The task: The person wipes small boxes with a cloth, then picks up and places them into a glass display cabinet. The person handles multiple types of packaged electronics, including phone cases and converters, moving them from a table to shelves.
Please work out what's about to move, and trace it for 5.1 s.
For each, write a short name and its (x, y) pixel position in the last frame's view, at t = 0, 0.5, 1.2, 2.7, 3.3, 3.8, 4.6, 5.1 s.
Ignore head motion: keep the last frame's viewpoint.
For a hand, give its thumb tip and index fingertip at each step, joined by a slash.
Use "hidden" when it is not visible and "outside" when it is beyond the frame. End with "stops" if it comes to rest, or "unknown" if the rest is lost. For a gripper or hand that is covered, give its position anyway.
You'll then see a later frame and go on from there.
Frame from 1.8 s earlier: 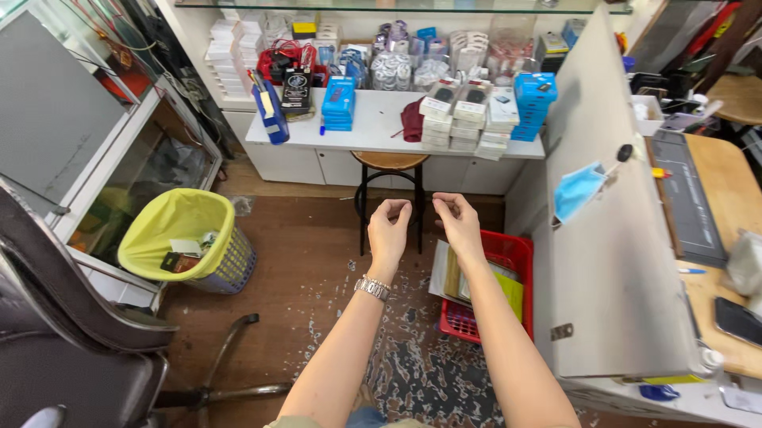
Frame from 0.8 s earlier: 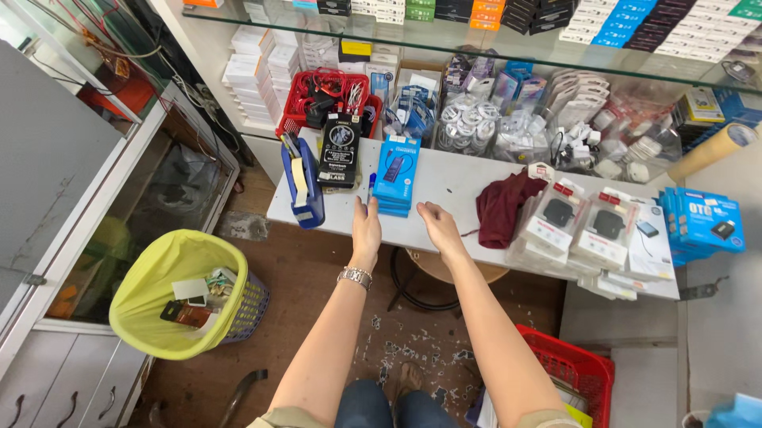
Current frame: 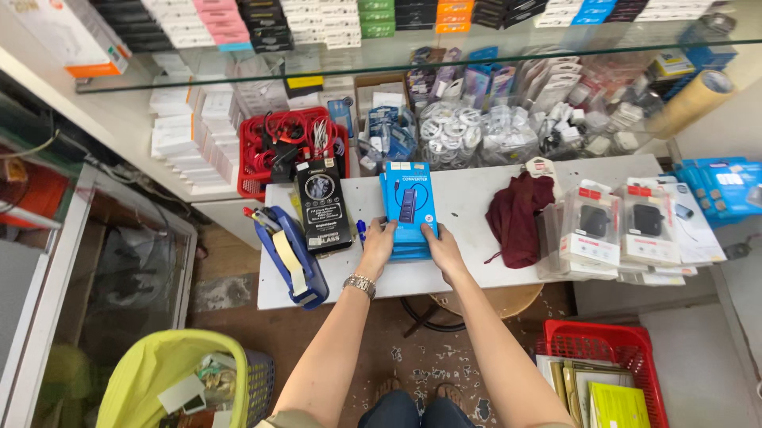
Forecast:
stack of blue converter boxes: (408, 208) (497, 221) outside outside outside outside outside outside
left hand: (392, 219)/(386, 218) (455, 234)/(440, 222) outside outside outside outside outside outside
right hand: (424, 225)/(426, 224) (537, 254)/(529, 248) outside outside outside outside outside outside

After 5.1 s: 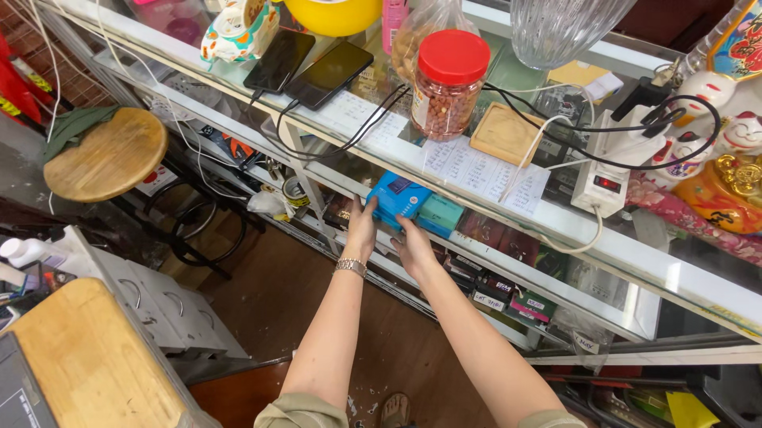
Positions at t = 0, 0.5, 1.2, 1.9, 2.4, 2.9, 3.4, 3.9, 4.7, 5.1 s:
left hand: (376, 196)/(357, 191) (375, 249)/(380, 243) outside outside outside outside outside outside outside outside
right hand: (398, 216)/(397, 211) (410, 248)/(405, 242) (348, 408)/(336, 395) outside outside outside outside outside outside outside

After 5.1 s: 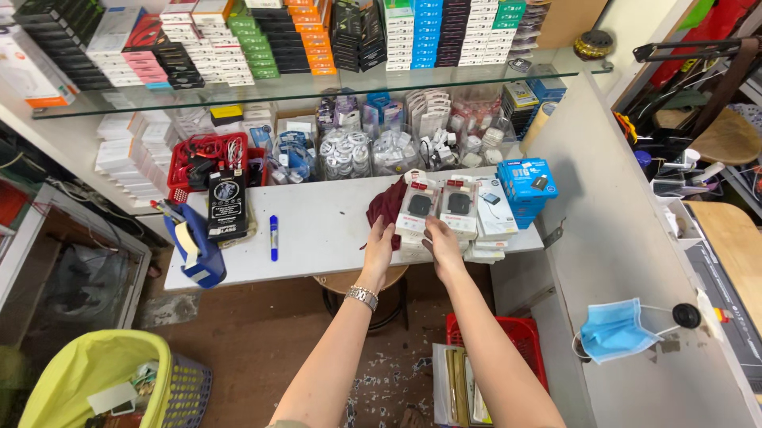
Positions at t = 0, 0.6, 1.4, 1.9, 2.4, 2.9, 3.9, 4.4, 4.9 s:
stack of boxed black earbud cases: (417, 209) (417, 209) (422, 213) (420, 211) (421, 214) (425, 189) (506, 409) outside outside
left hand: (393, 226)/(384, 217) (410, 217)/(409, 219) (400, 211)/(417, 223) (398, 211)/(409, 224) (405, 214)/(413, 222) (409, 203)/(403, 197) (483, 387)/(486, 382) outside outside
right hand: (429, 222)/(427, 217) (460, 228)/(460, 233) (435, 230)/(438, 243) (434, 226)/(434, 237) (428, 230)/(428, 239) (437, 206)/(433, 198) (514, 427)/(526, 403) outside outside

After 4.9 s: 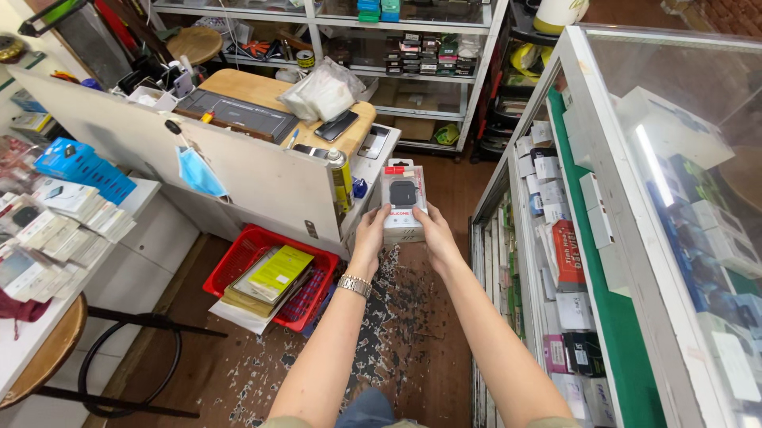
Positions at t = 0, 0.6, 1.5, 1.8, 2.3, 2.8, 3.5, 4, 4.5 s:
stack of boxed black earbud cases: (402, 201) (442, 110) (438, 27) (430, 17) (410, 18) (411, 2) outside stops
left hand: (386, 207)/(382, 210) (431, 119)/(422, 122) (427, 37)/(416, 47) (423, 27)/(412, 39) (405, 26)/(394, 34) (400, 15)/(397, 18) (412, 9)/(409, 13) (382, 42)/(380, 45) (349, 68)/(346, 71)
right hand: (416, 209)/(419, 201) (453, 116)/(456, 119) (447, 33)/(447, 39) (436, 25)/(440, 31) (415, 30)/(416, 32) (418, 20)/(422, 22) (417, 14)/(412, 15) (388, 44)/(382, 45) (352, 66)/(344, 68)

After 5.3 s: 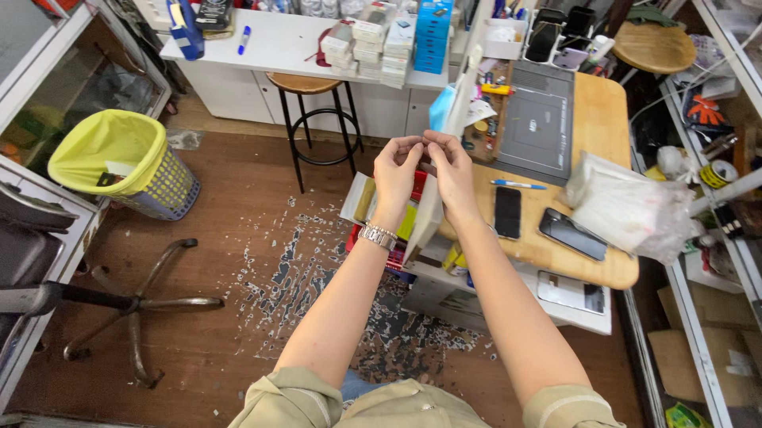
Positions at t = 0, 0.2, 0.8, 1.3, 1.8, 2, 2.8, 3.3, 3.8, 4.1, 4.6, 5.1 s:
stack of boxed grey and red earbud cases: (338, 45) (338, 45) (338, 45) (338, 45) (365, 56) (367, 57) (333, 21) (336, 64) (323, 143) (324, 193) (381, 357) (508, 401)
left hand: (420, 144)/(420, 139) (354, 136)/(355, 131) (298, 84)/(302, 83) (312, 40)/(313, 48) (346, 63)/(354, 78) (348, 63)/(354, 76) (319, 31)/(328, 40) (313, 67)/(332, 70) (313, 135)/(340, 137) (323, 175)/(350, 179) (377, 305)/(405, 306) (479, 343)/(502, 341)
right hand: (433, 146)/(428, 137) (372, 129)/(368, 122) (317, 83)/(316, 80) (352, 63)/(357, 68) (371, 75)/(379, 87) (372, 72)/(377, 83) (335, 35)/(344, 49) (339, 90)/(347, 100) (313, 178)/(331, 182) (307, 232)/(327, 230) (357, 407)/(368, 409) outside

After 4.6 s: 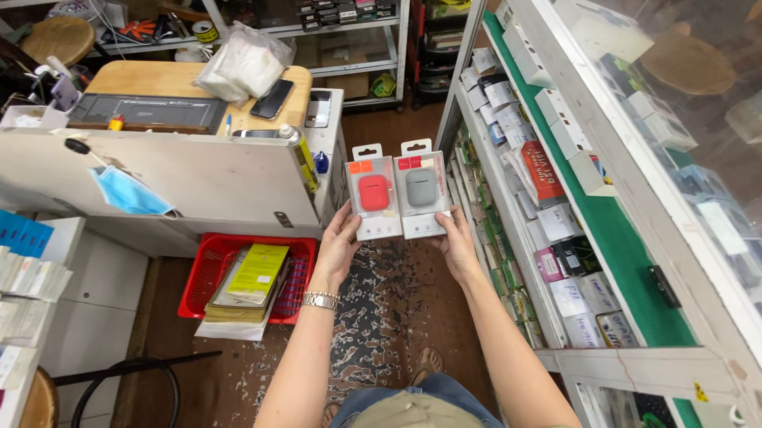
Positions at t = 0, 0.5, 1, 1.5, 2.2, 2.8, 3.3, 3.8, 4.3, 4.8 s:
stack of boxed grey and red earbud cases: (399, 194) (404, 119) (375, 26) outside outside outside outside stops
left hand: (357, 218)/(353, 200) (371, 140)/(366, 131) (347, 44)/(344, 43) outside outside outside outside outside outside (338, 62)/(337, 64)
right hand: (440, 216)/(439, 211) (440, 132)/(438, 134) (405, 29)/(405, 36) outside outside outside outside outside outside (352, 47)/(346, 49)

